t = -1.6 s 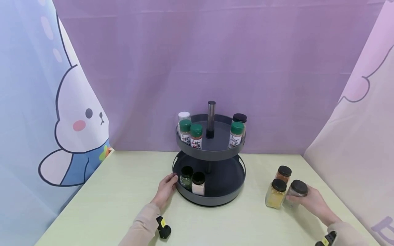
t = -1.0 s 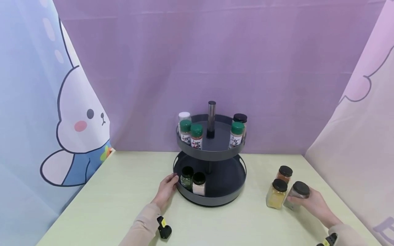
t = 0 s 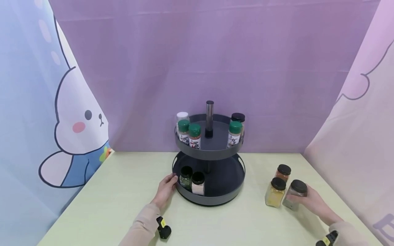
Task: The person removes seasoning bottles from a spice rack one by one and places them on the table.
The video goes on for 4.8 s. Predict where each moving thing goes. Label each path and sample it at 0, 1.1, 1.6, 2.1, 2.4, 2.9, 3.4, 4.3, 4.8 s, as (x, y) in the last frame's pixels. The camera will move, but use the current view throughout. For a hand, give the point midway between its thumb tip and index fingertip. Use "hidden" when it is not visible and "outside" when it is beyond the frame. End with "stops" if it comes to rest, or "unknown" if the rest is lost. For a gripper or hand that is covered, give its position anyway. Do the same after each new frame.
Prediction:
left hand: (174, 175) (174, 176) (175, 176) (175, 175) (175, 175) (173, 176) (175, 172) (186, 173) (188, 173)
right hand: (292, 191) (270, 173) (242, 166) (239, 169) (242, 172) (242, 176) (240, 176) (240, 180) (240, 179)

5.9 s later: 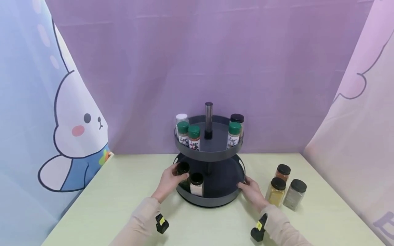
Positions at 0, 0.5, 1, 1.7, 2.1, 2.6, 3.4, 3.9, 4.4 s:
black-lidded jar of green herbs: (184, 174) (178, 168) (164, 167) (140, 171) (135, 174) (132, 178) stops
left hand: (185, 169) (179, 162) (165, 161) (138, 164) (133, 167) (129, 172) (127, 172) (125, 171) (127, 162)

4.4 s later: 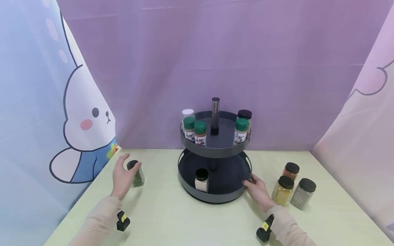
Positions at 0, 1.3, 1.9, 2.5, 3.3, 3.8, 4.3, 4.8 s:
black-lidded jar of pale pink salt: (201, 180) (201, 180) (202, 180) (202, 180) (203, 180) (204, 177) (202, 171) (189, 169)
left hand: (133, 157) (194, 172) (201, 174) (204, 176) (205, 176) (206, 171) (202, 162) (189, 160)

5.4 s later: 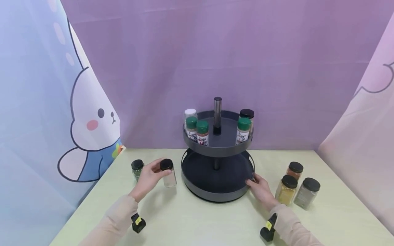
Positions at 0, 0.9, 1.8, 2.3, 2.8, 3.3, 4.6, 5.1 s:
black-lidded jar of pale pink salt: (169, 173) (151, 185) (149, 185) (149, 185) (149, 185) (150, 188) hidden hidden
left hand: (168, 165) (149, 175) (148, 176) (148, 176) (147, 173) (151, 164) unknown
right hand: (249, 177) (249, 177) (249, 177) (249, 177) (251, 176) (257, 172) (255, 120) (249, 120)

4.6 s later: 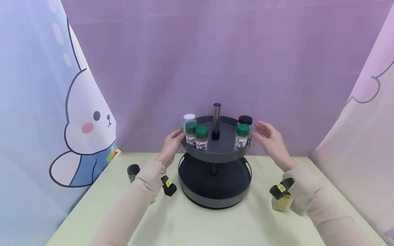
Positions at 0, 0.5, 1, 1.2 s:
right hand: (254, 126) (248, 125) (243, 127) (243, 127)

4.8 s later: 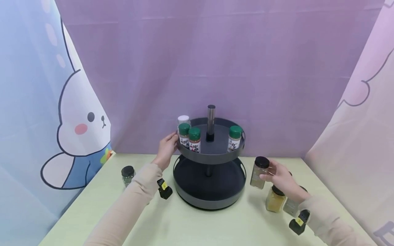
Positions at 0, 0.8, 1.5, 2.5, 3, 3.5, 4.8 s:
black-lidded jar of brown spice: (259, 172) (254, 184) (252, 189) stops
right hand: (260, 168) (255, 182) (254, 186) (256, 186) (257, 185) (257, 164) (232, 131)

